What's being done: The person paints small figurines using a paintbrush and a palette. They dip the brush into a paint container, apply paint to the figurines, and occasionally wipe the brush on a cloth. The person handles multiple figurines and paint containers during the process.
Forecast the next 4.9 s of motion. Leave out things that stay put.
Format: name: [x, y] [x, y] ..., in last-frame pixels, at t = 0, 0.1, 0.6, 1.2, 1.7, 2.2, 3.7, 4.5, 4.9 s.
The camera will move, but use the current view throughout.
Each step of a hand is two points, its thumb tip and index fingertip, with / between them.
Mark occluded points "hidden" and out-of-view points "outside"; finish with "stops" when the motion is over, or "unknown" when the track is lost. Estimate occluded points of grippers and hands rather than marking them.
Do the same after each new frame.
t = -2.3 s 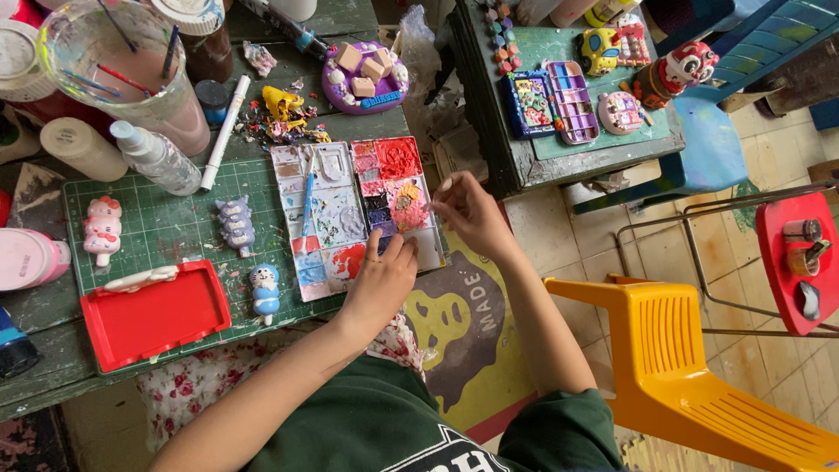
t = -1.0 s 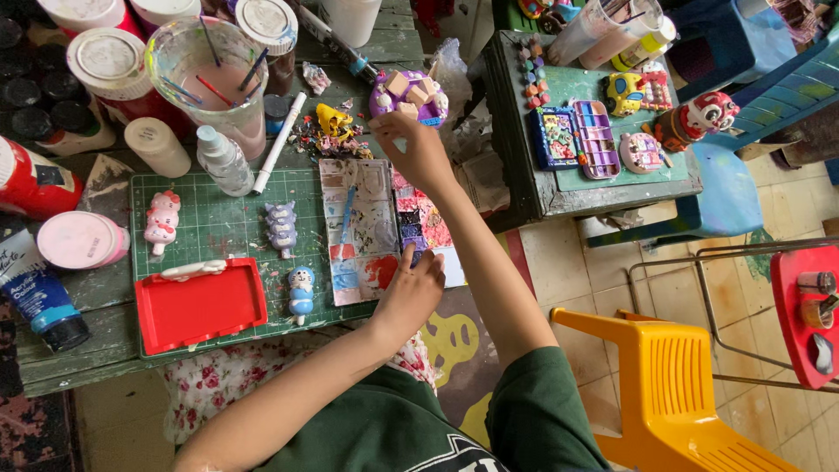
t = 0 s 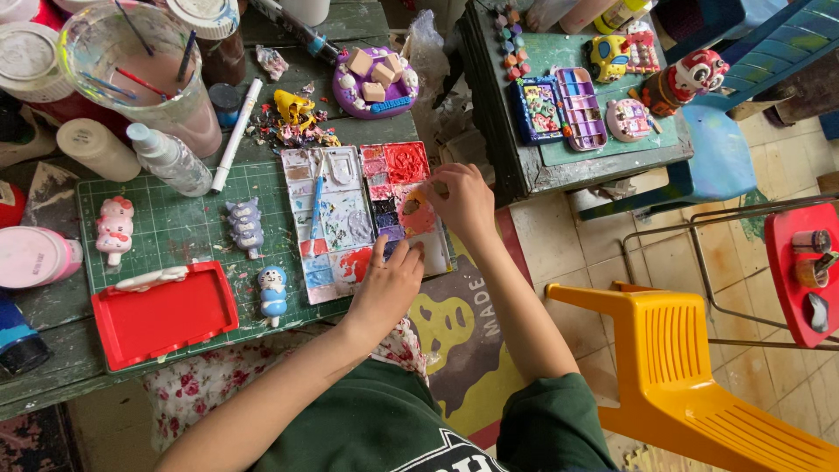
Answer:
white folding paint palette: [367, 218] [367, 219] [368, 218] [368, 218] [367, 219] [369, 217] [360, 192] stops
floral cloth: [223, 383] [223, 383] [223, 383] [223, 383] [223, 383] [223, 383] [223, 383] [253, 342] [265, 342]
left hand: [406, 276]/[410, 263] [406, 276]/[411, 263] [410, 272]/[413, 262] [411, 274]/[414, 261] [408, 273]/[411, 262] [413, 274]/[415, 258] [171, 385]/[177, 364] [178, 402]/[167, 408] [183, 404]/[171, 411]
right hand: [425, 190]/[432, 182] [425, 188]/[435, 182] [441, 185]/[447, 178] [433, 193]/[437, 184] [442, 193]/[444, 191] [380, 146]/[386, 125] [343, 102]/[314, 79] [264, 359]/[242, 354] [291, 338]/[265, 336]

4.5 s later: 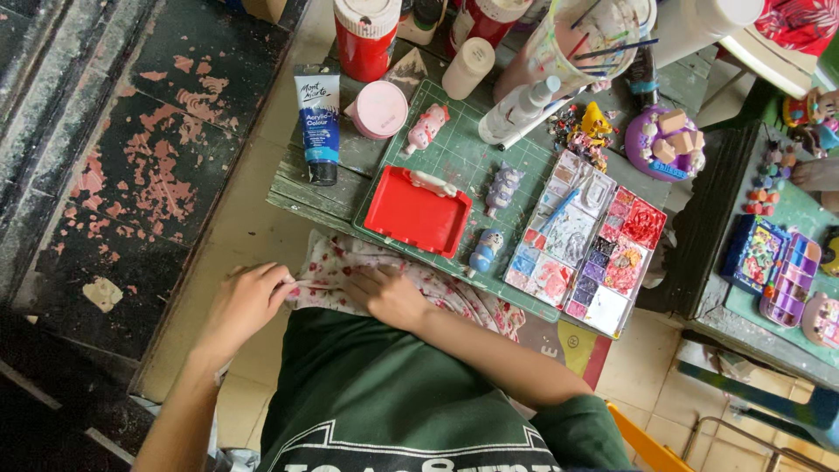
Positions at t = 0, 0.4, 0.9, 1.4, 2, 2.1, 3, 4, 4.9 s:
floral cloth: [380, 286] [377, 288] [428, 316] stops
left hand: [294, 285]/[284, 283] [291, 287]/[280, 286] [250, 279]/[247, 269] [471, 297]/[491, 286] [466, 302]/[471, 270] [465, 299]/[471, 269] [472, 304]/[477, 262] [436, 254]/[448, 247] [276, 275]/[279, 253]
right hand: [362, 298]/[351, 282] [391, 297]/[374, 281] [508, 311]/[487, 276] [604, 268]/[609, 257] [595, 264]/[605, 254] [595, 259]/[604, 253] [602, 266]/[613, 261] [607, 261]/[620, 257] [622, 264]/[636, 254]

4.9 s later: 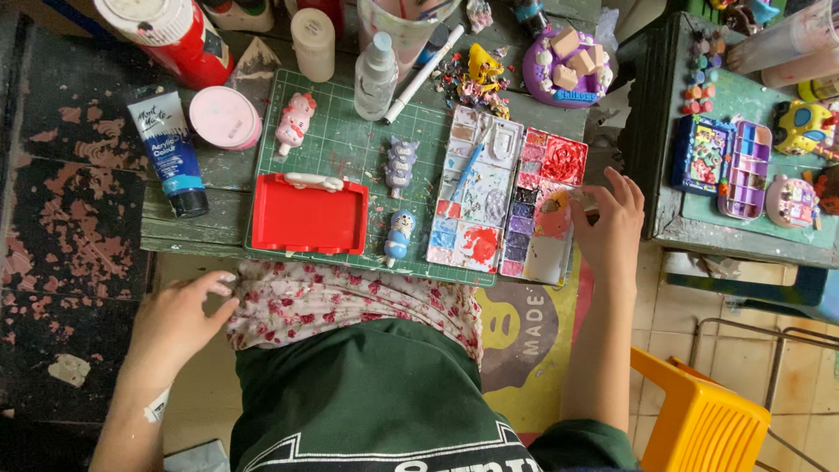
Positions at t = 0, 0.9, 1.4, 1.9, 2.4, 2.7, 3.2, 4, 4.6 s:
white folding paint palette: [507, 197] [486, 207] [490, 204] [490, 204] [489, 207] [490, 208] [485, 207] [495, 210] [494, 211]
left hand: [231, 309]/[228, 286] [418, 275]/[399, 262] [424, 271]/[405, 258] [425, 269]/[406, 239] [426, 272]/[404, 242] [426, 274]/[402, 247] stops
right hand: [571, 205]/[582, 191] [548, 197]/[560, 190] [579, 214]/[586, 210] [551, 201]/[563, 199] [556, 205]/[559, 206] [555, 209]/[564, 194] [557, 219]/[561, 214] [566, 223]/[571, 221] [578, 227]/[582, 221]

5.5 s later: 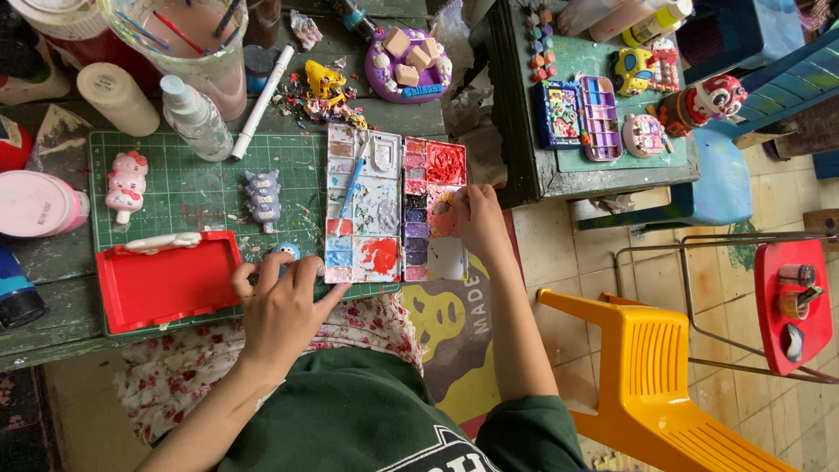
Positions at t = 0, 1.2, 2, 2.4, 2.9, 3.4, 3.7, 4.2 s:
white folding paint palette: [399, 206] [397, 206] [378, 220] [369, 226] stops
left hand: [346, 286]/[315, 270] [342, 288]/[311, 272] [438, 208]/[442, 206] [429, 214]/[426, 215] [428, 206]/[421, 205] [429, 201]/[425, 200] [427, 208]/[424, 201] [426, 196]/[423, 196]
right hand: [458, 200]/[460, 199] [472, 191]/[468, 196] [460, 203]/[453, 207] [454, 209]/[449, 214] [457, 213]/[453, 215] [440, 228]/[445, 215] [436, 229]/[434, 218] [446, 249]/[444, 237]

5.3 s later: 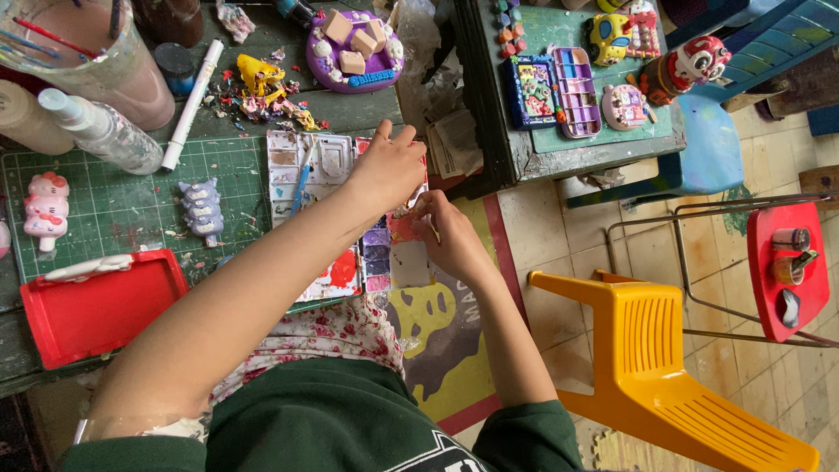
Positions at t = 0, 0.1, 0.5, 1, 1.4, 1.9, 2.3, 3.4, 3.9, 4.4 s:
white folding paint palette: [351, 214] [350, 213] [352, 196] stops
crumpled lump of dried paint: [236, 21] [236, 21] [236, 21] [236, 21] [236, 21] [236, 21] [236, 21] outside [275, 5] [280, 17]
left hand: [404, 178]/[401, 179] [404, 178]/[401, 180] [395, 169]/[408, 168] [112, 297]/[109, 276] [109, 310]/[99, 295] [131, 297]/[124, 281] [137, 292]/[128, 279] [142, 293]/[125, 282] [148, 304]/[133, 292] [139, 318]/[123, 307]
right hand: [418, 223]/[421, 203] [427, 220]/[430, 200] [452, 222]/[445, 210] [409, 226]/[405, 224] [323, 146]/[323, 139] [286, 91]/[284, 80] [295, 100]/[290, 88] [310, 2]/outside [310, 23]/[311, 10] [302, 33]/[304, 20]

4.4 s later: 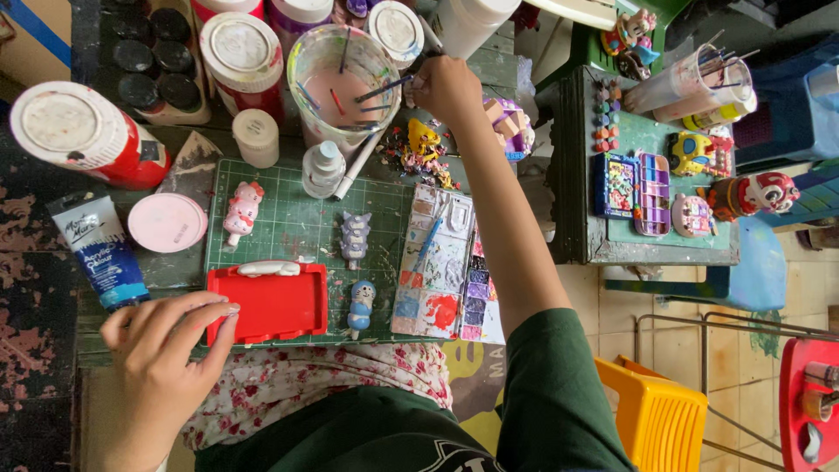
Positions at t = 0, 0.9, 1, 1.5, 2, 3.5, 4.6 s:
left hand: [231, 317]/[225, 306] [311, 291]/[290, 295] [316, 291]/[301, 290] [332, 300]/[329, 294] [347, 322]/[346, 308] [354, 326]/[356, 313] [325, 317]/[323, 304]
right hand: [414, 94]/[419, 84] [527, 270]/[530, 266] [537, 294]/[533, 285] [503, 299]/[495, 303] [495, 324]/[497, 307] [473, 334]/[480, 320] [502, 304]/[499, 294]

